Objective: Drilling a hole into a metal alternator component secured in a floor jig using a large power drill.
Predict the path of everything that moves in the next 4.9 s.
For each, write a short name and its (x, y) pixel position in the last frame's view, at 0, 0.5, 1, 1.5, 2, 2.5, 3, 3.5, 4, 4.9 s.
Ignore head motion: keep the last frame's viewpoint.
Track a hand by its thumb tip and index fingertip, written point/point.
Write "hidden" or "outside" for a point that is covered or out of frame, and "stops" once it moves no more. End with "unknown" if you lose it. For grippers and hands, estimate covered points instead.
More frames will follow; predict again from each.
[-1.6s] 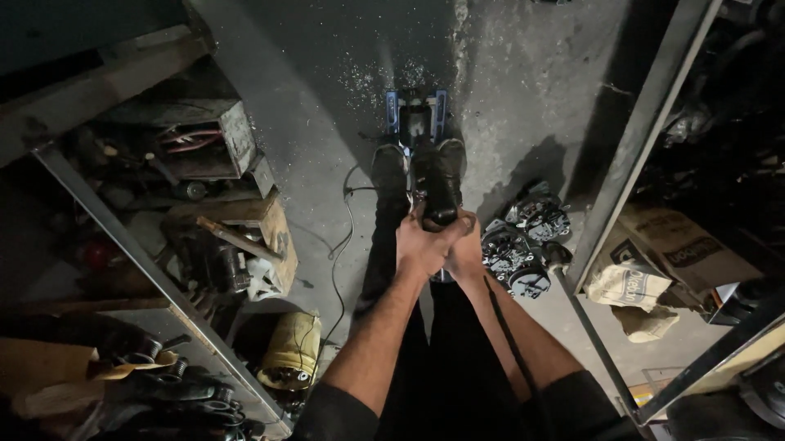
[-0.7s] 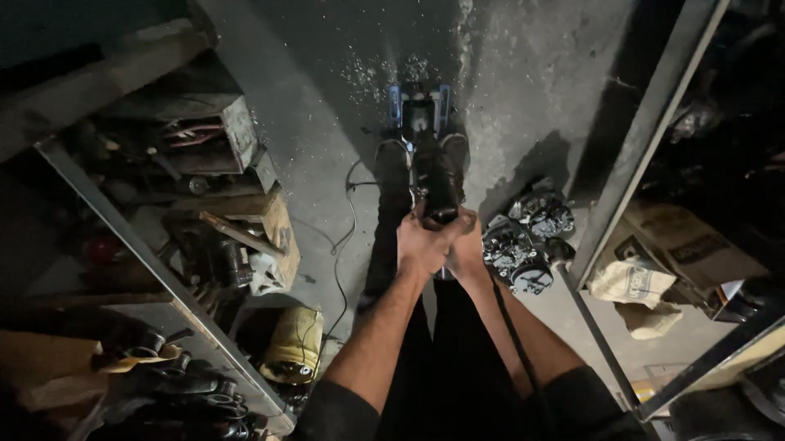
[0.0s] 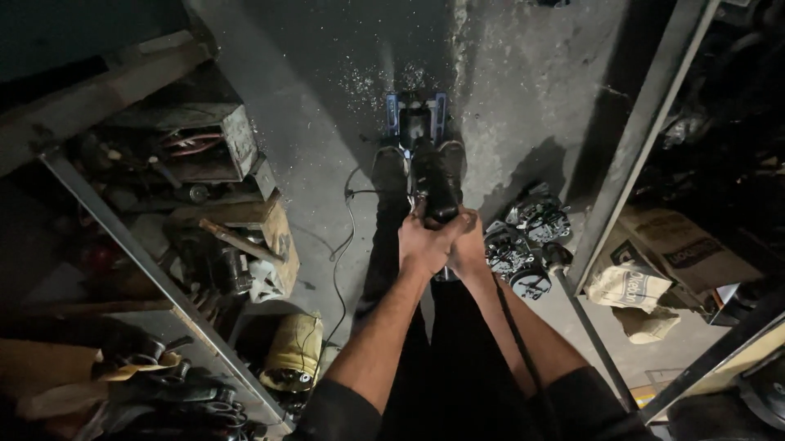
large black power drill: (438, 190) (437, 190) (438, 189) (442, 200) (429, 211) (438, 192) (441, 183) (440, 181) stops
left hand: (467, 219)/(445, 208) (467, 218)/(449, 208) (472, 217)/(454, 208) (485, 239)/(451, 207) (463, 244)/(440, 225) (472, 227)/(456, 210) (465, 213)/(454, 197) (459, 213)/(453, 201) (454, 212)/(450, 202) (451, 213)/(449, 201)
right hand: (431, 230)/(441, 226) (432, 236)/(441, 223) (437, 228)/(444, 225) (436, 232)/(439, 227) (436, 226)/(438, 221) (441, 216)/(439, 209) (436, 216)/(439, 212) stops

